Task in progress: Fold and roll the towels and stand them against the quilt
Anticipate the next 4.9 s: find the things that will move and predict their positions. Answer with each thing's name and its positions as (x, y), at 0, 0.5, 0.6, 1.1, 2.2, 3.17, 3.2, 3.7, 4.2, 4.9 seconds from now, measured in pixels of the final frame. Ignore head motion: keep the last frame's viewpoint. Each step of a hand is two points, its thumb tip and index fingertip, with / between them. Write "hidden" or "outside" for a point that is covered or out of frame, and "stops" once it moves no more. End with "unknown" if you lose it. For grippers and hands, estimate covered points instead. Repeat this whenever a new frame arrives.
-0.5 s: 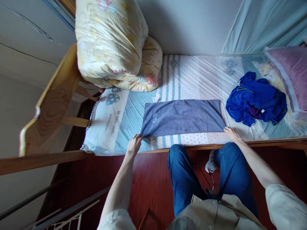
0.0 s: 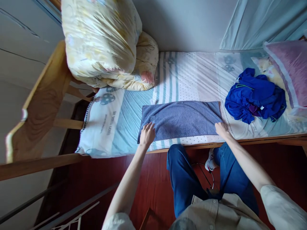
left hand: (154, 129)/(155, 124) (170, 128)/(168, 121) (170, 128)/(168, 120) (170, 129)/(168, 120) (170, 128)/(168, 120) (154, 123)/(154, 116) (156, 122)/(156, 115) (154, 111)/(151, 105) (165, 116)/(162, 110) (165, 116)/(162, 109)
right hand: (217, 127)/(214, 128) (171, 123)/(169, 118) (172, 124)/(169, 119) (195, 122)/(196, 115) (184, 126)/(183, 118) (184, 127)/(184, 119) (184, 127)/(184, 119) (184, 126)/(184, 118) (184, 126)/(183, 119) (206, 104)/(208, 106)

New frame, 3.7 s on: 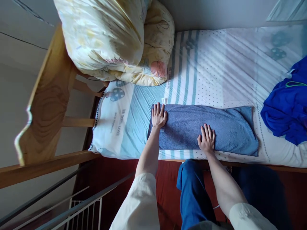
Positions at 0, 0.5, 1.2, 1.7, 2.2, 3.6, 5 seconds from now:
left hand: (165, 112)/(162, 104) (177, 121)/(174, 112) (177, 120)/(174, 111) (178, 121)/(174, 111) (177, 120)/(174, 111) (154, 138)/(155, 128) (167, 137)/(159, 129)
right hand: (200, 136)/(200, 126) (199, 136)/(200, 127) (232, 108)/(234, 110) (237, 110)/(239, 104) (232, 117)/(237, 109) (230, 118)/(235, 110) (256, 121)/(255, 118)

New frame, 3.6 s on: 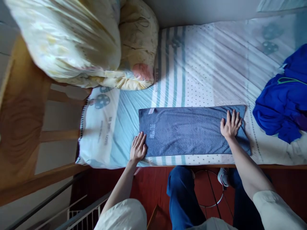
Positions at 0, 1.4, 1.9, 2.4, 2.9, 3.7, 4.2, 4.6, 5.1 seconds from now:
gray-blue towel: (192, 131) (192, 131) (192, 131) (192, 131) (192, 131) (192, 131) (192, 131) (192, 131) (201, 133)
left hand: (145, 144)/(145, 134) (158, 143)/(148, 135) (157, 142)/(148, 134) (158, 146)/(153, 138) (194, 153)/(193, 153) (194, 157)/(194, 159) (188, 123)/(191, 121) (193, 105)/(196, 107) (194, 99)/(198, 97)
right hand: (222, 119)/(227, 110) (248, 121)/(248, 117) (235, 108)/(234, 103) (200, 106)/(196, 107) (190, 105)/(192, 99) (192, 154)/(194, 159) (188, 152)/(192, 156) unknown

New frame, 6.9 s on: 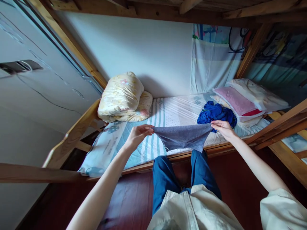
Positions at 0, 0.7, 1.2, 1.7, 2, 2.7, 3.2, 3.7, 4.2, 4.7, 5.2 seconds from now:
gray-blue towel: (183, 137) (173, 126) (172, 120) (175, 132) (176, 133) (177, 135) (177, 136) (177, 137) (177, 137) (176, 133) (176, 133)
left hand: (155, 130)/(153, 127) (153, 114)/(152, 114) (157, 131)/(158, 131) (162, 144)/(161, 143) (162, 146)/(160, 145) (164, 150)/(162, 149) (166, 147)/(163, 147) (164, 130)/(162, 131) (162, 124)/(162, 125) (165, 125)/(165, 123) (170, 130)/(168, 126)
right hand: (210, 125)/(210, 123) (187, 112)/(190, 110) (190, 128)/(188, 126) (189, 139)/(191, 139) (191, 141)/(193, 140) (193, 143)/(193, 143) (192, 143)/(193, 143) (186, 127)/(186, 126) (186, 122)/(185, 122) (180, 123)/(180, 121) (178, 129)/(179, 124)

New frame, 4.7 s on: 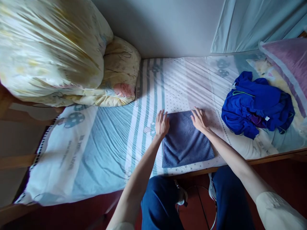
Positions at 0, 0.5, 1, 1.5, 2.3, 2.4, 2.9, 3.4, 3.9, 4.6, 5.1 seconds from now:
left hand: (167, 118)/(166, 112) (176, 128)/(171, 119) (179, 149)/(175, 139) (172, 137)/(173, 132) (168, 140)/(163, 131) (166, 150)/(162, 141) (166, 165)/(166, 163) (164, 166)/(166, 162) (164, 170)/(167, 166) (166, 168)/(168, 165) (164, 164)/(165, 160)
right hand: (193, 115)/(193, 110) (190, 127)/(191, 117) (196, 147)/(197, 136) (195, 129)/(195, 122) (201, 132)/(201, 123) (205, 142)/(205, 132) (212, 154)/(213, 153) (210, 151)/(214, 154) (211, 158)/(214, 158) (213, 160)/(213, 158) (212, 152)/(211, 149)

